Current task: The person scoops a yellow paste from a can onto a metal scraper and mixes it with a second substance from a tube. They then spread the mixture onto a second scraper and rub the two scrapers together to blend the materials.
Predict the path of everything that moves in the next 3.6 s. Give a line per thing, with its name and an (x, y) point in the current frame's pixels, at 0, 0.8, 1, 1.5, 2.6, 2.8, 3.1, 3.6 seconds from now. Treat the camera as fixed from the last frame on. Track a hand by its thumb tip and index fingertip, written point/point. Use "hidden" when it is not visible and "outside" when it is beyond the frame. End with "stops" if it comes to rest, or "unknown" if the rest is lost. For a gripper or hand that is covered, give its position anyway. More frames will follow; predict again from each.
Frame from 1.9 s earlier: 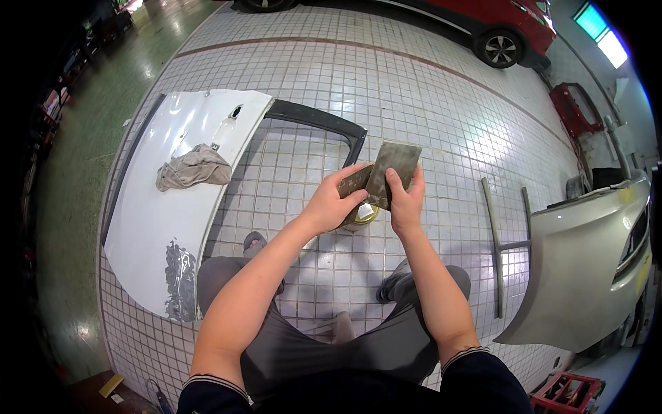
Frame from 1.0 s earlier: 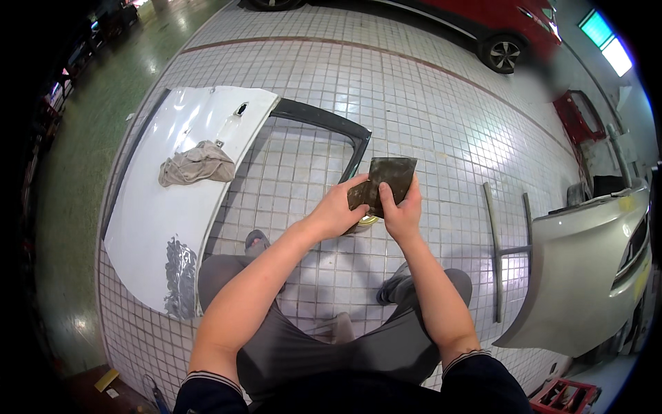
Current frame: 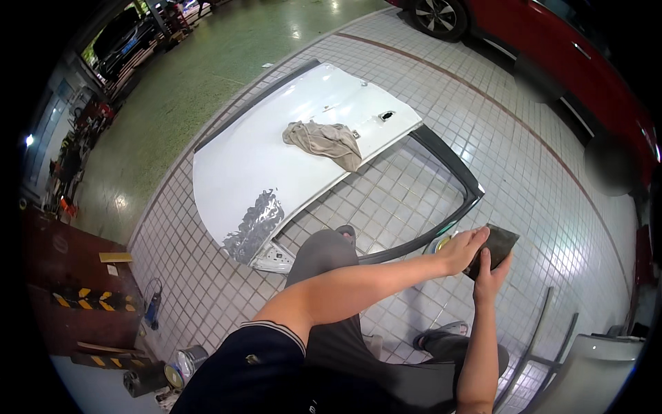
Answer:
metal scraper: (473, 264) (478, 210) (483, 224) (472, 251) (498, 243) (499, 244) (506, 250) (495, 232)
metal scraper: (496, 247) (476, 258) (482, 259) (501, 250) (464, 273) (462, 275) (471, 274) (451, 271)
left hand: (484, 228)/(486, 242) (474, 189)/(477, 196) (478, 201)/(478, 204) (489, 235)/(491, 232) (503, 258)/(520, 234) (501, 255)/(518, 236) (498, 257)/(517, 244) (489, 238)/(506, 224)
right hand: (482, 249)/(496, 237) (475, 258)/(485, 241) (485, 259)/(485, 241) (503, 247)/(508, 239) (476, 250)/(468, 246) (476, 250)/(466, 243) (480, 251)/(470, 240) (461, 249)/(457, 243)

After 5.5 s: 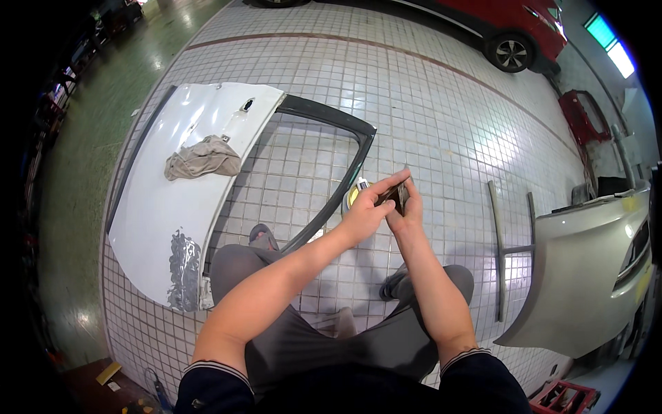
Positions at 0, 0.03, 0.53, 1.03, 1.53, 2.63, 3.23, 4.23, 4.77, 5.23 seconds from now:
metal scraper: (389, 194) (389, 193) (377, 168) (375, 172) (365, 192) (342, 243) (354, 248) hidden hidden hidden
metal scraper: (401, 200) (401, 199) (421, 169) (406, 170) (371, 178) (426, 181) (441, 190) (384, 219) (376, 208) (377, 215)
round gold can lid: (356, 196) (356, 196) (356, 196) (356, 196) (356, 196) (356, 196) (356, 196) (417, 208) (423, 212) (428, 215)
left hand: (394, 205)/(407, 173) (395, 206)/(407, 174) (371, 164)/(367, 156) (371, 163)/(362, 159) (358, 173)/(353, 174) (335, 238)/(333, 239) (362, 269)/(337, 244) (368, 207)/(351, 191) (383, 208)/(365, 187) (385, 213)/(366, 184)
right hand: (407, 176)/(400, 175) (409, 176)/(401, 175) (424, 168)/(431, 163) (398, 176)/(406, 156) (390, 187)/(383, 172) (428, 195)/(421, 178) (444, 205)/(436, 186) (391, 235)/(390, 228) (384, 225)/(381, 221) (383, 230)/(381, 225)

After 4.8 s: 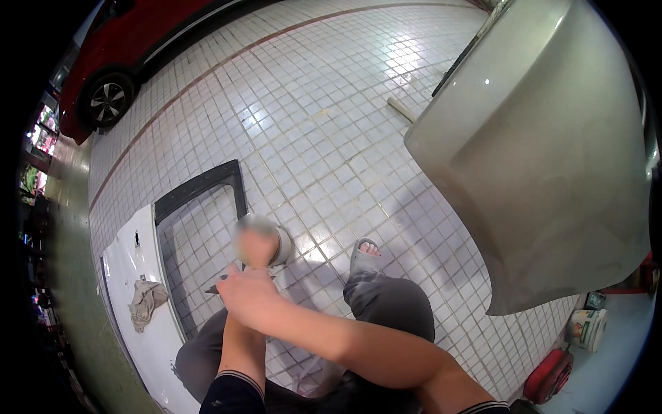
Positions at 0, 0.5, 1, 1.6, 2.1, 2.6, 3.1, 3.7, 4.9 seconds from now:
metal scraper: hidden hidden hidden (282, 247) (195, 224) (229, 246) (233, 246) (237, 246) (184, 222)
metal scraper: (215, 287) (226, 287) (215, 288) (204, 295) (242, 263) (280, 253) (278, 253) (282, 252) (267, 228)
round gold can lid: (271, 243) (273, 246) (276, 250) (276, 256) (184, 241) (208, 263) (210, 263) (214, 261) (165, 248)
white and blue tube: hidden hidden hidden (278, 235) (192, 210) (225, 236) (226, 237) (231, 236) (179, 211)
left hand: (279, 235)/(250, 230) (284, 238)/(249, 227) (291, 254)/(263, 237) (300, 263)/(271, 244) (209, 244)/(181, 215) (237, 269)/(215, 236) (241, 269)/(220, 239) (244, 269)/(224, 238) (198, 248)/(168, 218)
right hand: (234, 295)/(233, 291) (241, 297)/(241, 290) (232, 300)/(228, 288) (226, 307)/(216, 292) (248, 258)/(249, 255) (286, 252)/(284, 249) (283, 253)/(284, 253) (288, 258)/(288, 258) (278, 223)/(270, 217)

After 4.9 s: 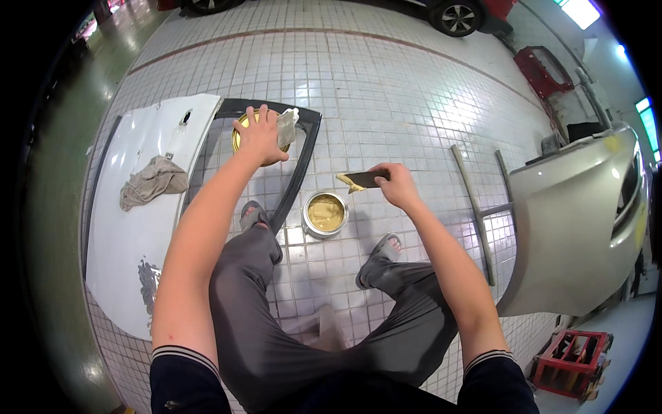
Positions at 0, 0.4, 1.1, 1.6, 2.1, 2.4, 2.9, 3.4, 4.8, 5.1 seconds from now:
metal scraper: (286, 128) (307, 175) (334, 205) (333, 194) (322, 173) (295, 164) (303, 147) (332, 141) stops
metal scraper: (364, 179) (400, 162) (411, 148) (404, 145) (367, 123) (354, 117) (347, 117) (383, 113) (384, 124) (379, 136)
round gold can lid: (257, 137) (289, 187) (326, 212) stops
white and blue tube: (293, 116) (315, 165) (344, 195) (338, 206) stops
left hand: (282, 159)/(271, 115) (314, 202)/(291, 164) (342, 225)/(322, 194) (339, 211)/(316, 185) (331, 190)/(303, 167) (286, 175)/(279, 165) (287, 154)/(291, 148) (309, 143)/(314, 141) (311, 139)/(314, 138) (313, 138)/(316, 135)
right hand: (378, 181)/(373, 173) (413, 169)/(412, 163) (423, 156)/(424, 151) (412, 154)/(416, 149) (379, 138)/(385, 131) (366, 135)/(373, 128) (352, 134)/(359, 134) (378, 136)/(389, 110) (376, 156)/(367, 129) (380, 162)/(360, 129)

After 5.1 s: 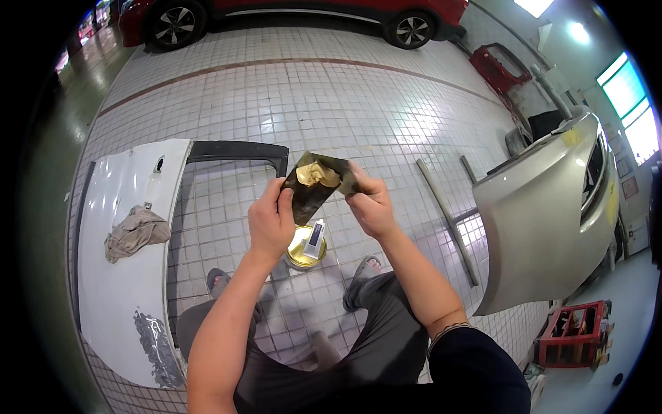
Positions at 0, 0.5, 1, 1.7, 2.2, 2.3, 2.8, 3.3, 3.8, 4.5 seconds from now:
metal scraper: (308, 190) (303, 181) (313, 185) (305, 190) (301, 178) (321, 196) (327, 214) (336, 236) (346, 262) (323, 193)
metal scraper: (346, 178) (354, 159) (351, 166) (338, 169) (335, 187) (352, 182) (345, 179) (343, 176) (345, 177) (363, 154)
left hand: (288, 189)/(290, 184) (283, 182)/(288, 179) (295, 181)/(295, 181) (286, 186)/(287, 184) (282, 180)/(283, 180) (296, 193)/(297, 195) (322, 309)/(319, 292) (318, 344)/(314, 325) (337, 329)/(329, 310) (300, 192)/(306, 191)
right hand: (351, 201)/(329, 175) (359, 187)/(348, 159) (355, 196)/(341, 167) (349, 200)/(327, 167) (342, 196)/(327, 179) (351, 191)/(339, 176) (352, 190)/(344, 177) (350, 188)/(343, 173) (351, 189)/(342, 173) (370, 178)/(355, 151)

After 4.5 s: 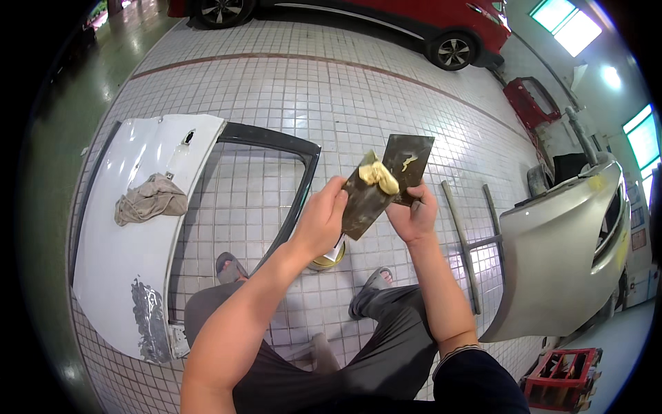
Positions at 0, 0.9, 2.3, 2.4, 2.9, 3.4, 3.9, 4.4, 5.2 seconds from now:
metal scraper: (366, 198) (335, 179) (337, 178) (335, 177) (279, 155) (293, 163) (308, 171) (322, 178) (321, 179)
metal scraper: (408, 167) (377, 176) (373, 198) (381, 177) (376, 146) (318, 160) (311, 118) (308, 125) (306, 206)
left hand: (344, 193)/(348, 193) (309, 179)/(317, 179) (314, 177)/(314, 179) (309, 175)/(311, 178) (257, 161)/(270, 166) (291, 176)/(300, 184) (299, 178)/(307, 185) (303, 181)/(309, 185) (300, 178)/(302, 177)
right hand: (411, 191)/(400, 162) (386, 197)/(372, 170) (373, 199)/(361, 178) (381, 193)/(370, 170) (382, 180)/(384, 135) (333, 259)/(324, 177) (310, 288)/(289, 205) (305, 295)/(285, 217) (320, 250)/(312, 197)

